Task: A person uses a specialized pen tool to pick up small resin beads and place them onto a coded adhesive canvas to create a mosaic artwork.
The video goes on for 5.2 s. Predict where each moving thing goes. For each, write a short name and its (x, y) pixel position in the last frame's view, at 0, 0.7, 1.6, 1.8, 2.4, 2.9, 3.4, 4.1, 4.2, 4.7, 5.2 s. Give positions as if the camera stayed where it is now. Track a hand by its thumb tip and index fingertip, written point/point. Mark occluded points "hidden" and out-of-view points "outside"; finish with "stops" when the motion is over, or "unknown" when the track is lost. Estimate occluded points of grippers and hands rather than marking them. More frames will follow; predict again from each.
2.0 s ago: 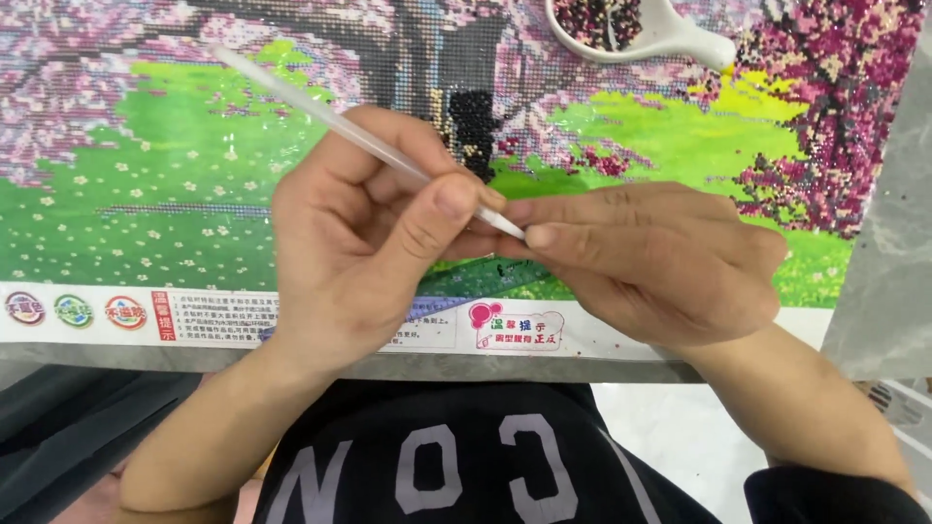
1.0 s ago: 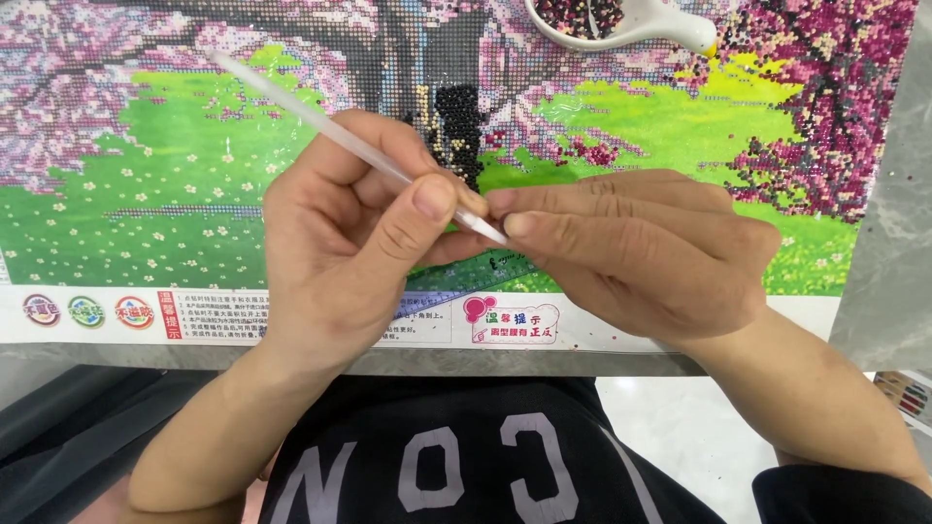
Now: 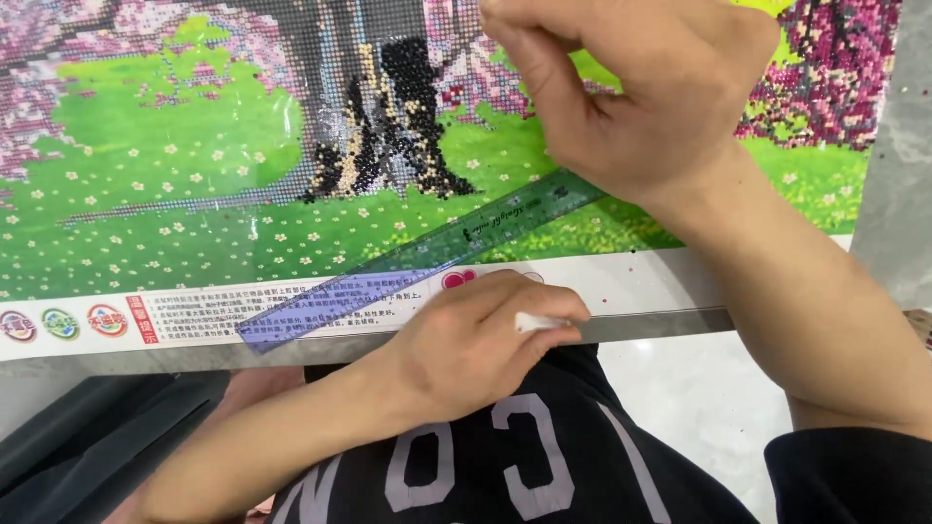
translucent white diamond-painting pen: (536, 322) (551, 336) (318, 105) outside outside outside outside outside outside outside outside
left hand: (572, 328)/(579, 315) (576, 319)/(577, 324) (449, 212)/(442, 181) (341, 56)/(314, 28) (328, 32)/(317, 21) outside/(293, 3) outside outside outside outside outside
right hand: outside/(497, 40) (492, 43)/(487, 42) unknown

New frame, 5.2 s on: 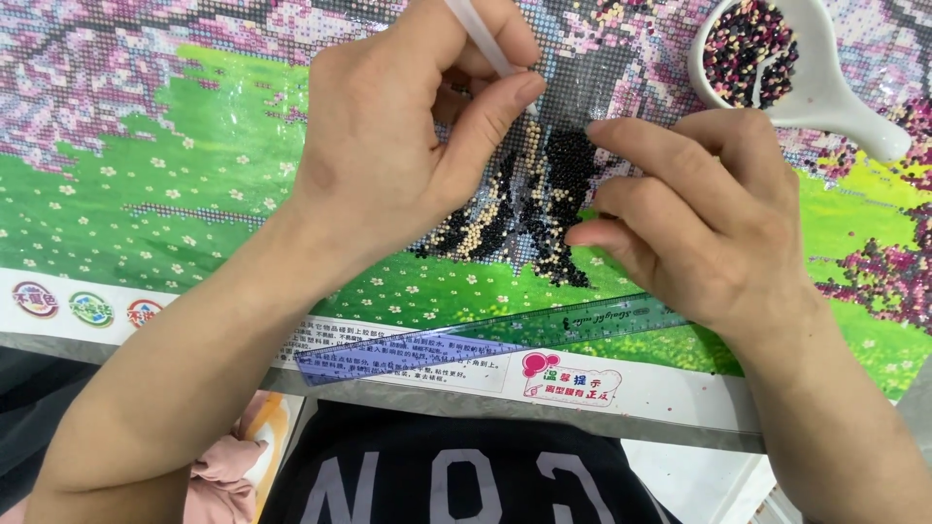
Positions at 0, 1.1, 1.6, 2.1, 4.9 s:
translucent white diamond-painting pen: (478, 32) (505, 102) (465, 166) (496, 136) hidden
left hand: (532, 75)/(520, 63) (593, 149)/(568, 145) (620, 238)/(620, 214) (624, 227)/(608, 204) (594, 4)/(556, 11)
right hand: (567, 241)/(604, 197) (582, 231)/(624, 185) (599, 268)/(632, 210) (600, 260)/(634, 208) (571, 218)/(609, 188)

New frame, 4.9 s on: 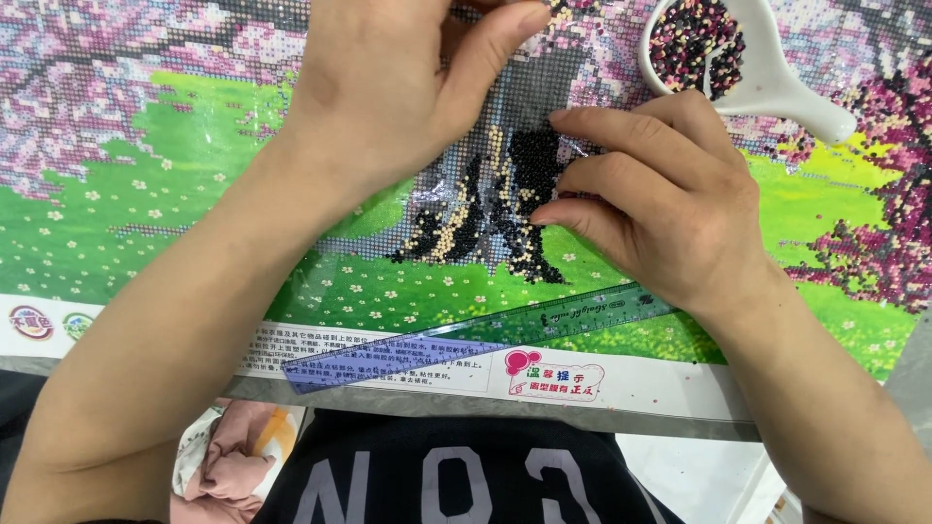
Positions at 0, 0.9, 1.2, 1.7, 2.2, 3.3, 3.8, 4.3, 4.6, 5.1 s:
translucent white diamond-painting pen: hidden (502, 44) (494, 40) (488, 43) (425, 80) (528, 125) (486, 101) (537, 103) (549, 122) (556, 137)
left hand: (531, 9)/(498, 18) (515, 91)/(490, 95) (512, 90)/(500, 90) (510, 90)/(501, 90) (491, 145)/(473, 149) (564, 176)/(563, 167) (555, 150)/(552, 144) (570, 145)/(578, 128) (578, 157)/(578, 150) (580, 156)/(570, 162)
right hand: (529, 215)/(566, 184) (507, 252)/(568, 215) (508, 249)/(564, 212) (512, 248)/(566, 209) (512, 245)/(566, 205) (559, 293)/(608, 258) (565, 282)/(611, 251) (575, 265)/(619, 232) stops

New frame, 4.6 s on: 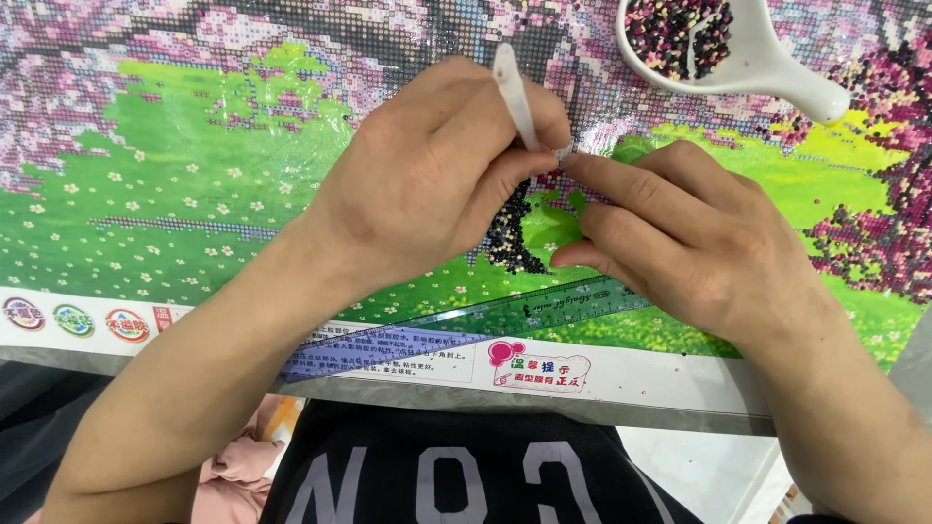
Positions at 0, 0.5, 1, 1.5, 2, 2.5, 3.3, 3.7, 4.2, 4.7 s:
translucent white diamond-painting pen: (518, 105) (527, 121) (488, 92) (478, 81) (494, 96) (502, 103) (466, 80) (485, 100) (492, 103) outside
left hand: (551, 142)/(550, 135) (554, 141)/(542, 147) (536, 135)/(526, 141) (524, 134)/(523, 134) (530, 134)/(527, 138) (539, 141)/(532, 139) (517, 131)/(505, 133) (533, 140)/(521, 140) (543, 144)/(530, 142) (388, 32)/(360, 7)
right hand: (551, 254)/(602, 221) (547, 254)/(601, 224) (532, 261)/(588, 238) (531, 268)/(596, 240) (535, 264)/(598, 234) (539, 263)/(597, 231) (537, 261)/(598, 231) (537, 261)/(598, 232) (539, 262)/(597, 231) (563, 244)/(604, 217)

